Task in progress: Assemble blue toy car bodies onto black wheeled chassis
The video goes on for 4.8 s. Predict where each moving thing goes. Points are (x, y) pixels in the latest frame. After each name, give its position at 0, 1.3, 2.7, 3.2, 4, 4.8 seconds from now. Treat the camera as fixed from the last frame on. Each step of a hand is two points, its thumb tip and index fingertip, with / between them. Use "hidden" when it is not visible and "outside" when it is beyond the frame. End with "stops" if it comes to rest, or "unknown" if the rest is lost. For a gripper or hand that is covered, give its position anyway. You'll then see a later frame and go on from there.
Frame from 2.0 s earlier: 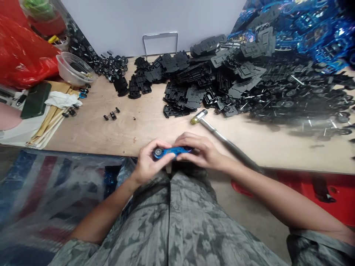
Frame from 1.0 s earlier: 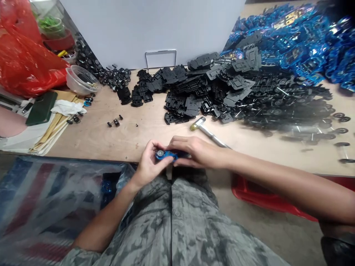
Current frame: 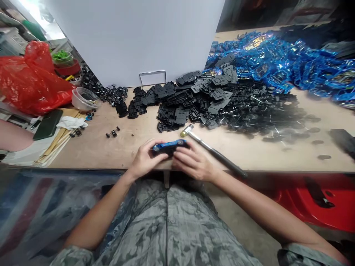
shiny blue toy car body: (169, 145) (173, 154) (173, 152) (173, 149) (167, 161) (161, 161)
black wheeled toy car chassis: (169, 150) (172, 158) (173, 155) (173, 153) (170, 149) (164, 151)
left hand: (168, 155)/(166, 144) (175, 161)/(178, 150) (175, 158)/(176, 151) (176, 153)/(173, 148) (165, 144)/(172, 143) (157, 142)/(168, 139)
right hand: (178, 164)/(172, 160) (184, 162)/(176, 156) (180, 156)/(177, 147) (180, 150)/(178, 144) (178, 172)/(173, 160) (182, 170)/(171, 163)

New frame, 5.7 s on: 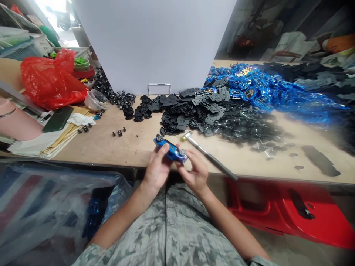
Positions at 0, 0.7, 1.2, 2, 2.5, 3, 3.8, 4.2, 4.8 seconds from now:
shiny blue toy car body: (171, 151) (171, 151) (167, 145) (172, 140) (184, 133) (175, 141) stops
black wheeled toy car chassis: (171, 146) (171, 146) (165, 151) (168, 146) (160, 148) (159, 154) (163, 155) (155, 153) (162, 161)
left hand: (169, 144)/(170, 144) (166, 152)/(160, 137) (158, 135)/(166, 137) (167, 145)/(170, 142) (152, 139)/(165, 138) (150, 143)/(168, 143) (154, 140)/(169, 142) (152, 141)/(162, 145) (156, 144)/(169, 154)
right hand: (177, 162)/(178, 152) (180, 155)/(180, 147) (170, 154)/(167, 138) (184, 151)/(177, 143) (193, 145)/(188, 140) (171, 144)/(166, 138) (174, 147)/(167, 138) (177, 158)/(171, 147) (170, 150)/(165, 146)

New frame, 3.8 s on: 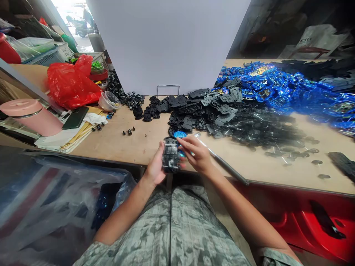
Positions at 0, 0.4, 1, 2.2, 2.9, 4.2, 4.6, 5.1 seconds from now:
shiny blue toy car body: (181, 140) (180, 143) (181, 142) (181, 139) (181, 139) (181, 141) (182, 142) (173, 151)
black wheeled toy car chassis: (171, 154) (163, 152) (170, 161) (167, 157) (168, 159) (165, 158) (161, 154) (165, 154)
left hand: (162, 140)/(177, 142) (160, 140)/(170, 145) (165, 144)/(177, 154) (160, 144)/(177, 149) (162, 145)/(177, 148) (161, 147)/(172, 150) (153, 144)/(168, 142) (160, 142)/(176, 139)
right hand: (182, 147)/(176, 138) (184, 159)/(179, 148) (178, 150)/(173, 146) (180, 153)/(176, 146) (179, 154)/(175, 150) (189, 154)/(183, 145) (190, 155)/(184, 153) (182, 174)/(176, 169)

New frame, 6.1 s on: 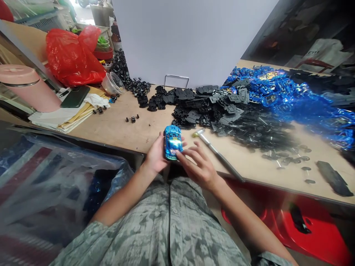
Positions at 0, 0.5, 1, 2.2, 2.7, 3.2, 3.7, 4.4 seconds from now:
black wheeled toy car chassis: (166, 146) (166, 146) (169, 148) (170, 146) (174, 154) hidden hidden hidden
left hand: (162, 132)/(179, 132) (163, 132)/(180, 131) (181, 141)/(184, 139) (166, 129)/(183, 133) (176, 135)/(184, 136) (175, 137)/(183, 136) (178, 136)/(184, 135) (180, 133)/(184, 136)
right hand: (183, 162)/(175, 153) (183, 162)/(175, 155) (186, 166)/(176, 158) (188, 157)/(179, 150) (189, 154)/(186, 145) (181, 160)/(174, 148) (184, 158)/(177, 150) (181, 160)/(178, 151)

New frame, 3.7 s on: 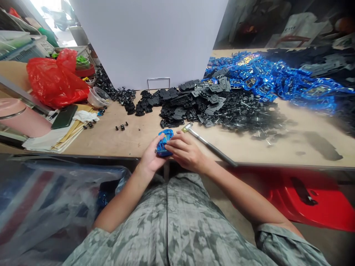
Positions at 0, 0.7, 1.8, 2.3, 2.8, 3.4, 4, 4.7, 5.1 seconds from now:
shiny blue toy car body: (165, 143) (165, 140) (169, 148) (170, 148) (171, 149) (167, 141) (171, 147) stops
black wheeled toy car chassis: hidden hidden (168, 145) (169, 145) (170, 146) (168, 147) (172, 150) (173, 151) (170, 153)
left hand: (165, 135)/(170, 134) (166, 132)/(170, 134) (172, 149)/(170, 145) (173, 148)/(169, 146) (170, 149)/(166, 148) (170, 147)/(169, 140) (172, 152)/(175, 144) (172, 152)/(175, 145) (173, 154)/(175, 147)
right hand: (171, 155)/(162, 148) (169, 157)/(162, 149) (173, 151)/(173, 146) (175, 151)/(175, 145) (173, 152)/(173, 148) (180, 156)/(176, 145) (178, 151)/(176, 144) (178, 151)/(176, 145) (181, 154)/(173, 151)

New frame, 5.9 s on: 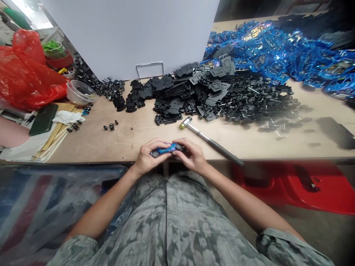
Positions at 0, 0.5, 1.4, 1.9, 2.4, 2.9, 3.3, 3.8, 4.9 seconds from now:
black wheeled toy car chassis: (168, 153) (168, 153) (169, 153) (159, 153) (160, 152) (164, 153) (165, 154) (163, 156) (168, 153)
right hand: (173, 152)/(171, 144) (177, 152)/(172, 150) (179, 152)/(170, 151) (174, 152)/(169, 147) (174, 153)/(168, 147) (174, 154)/(169, 147) (173, 153)/(169, 146) (172, 154)/(166, 148) (174, 152)/(171, 147)

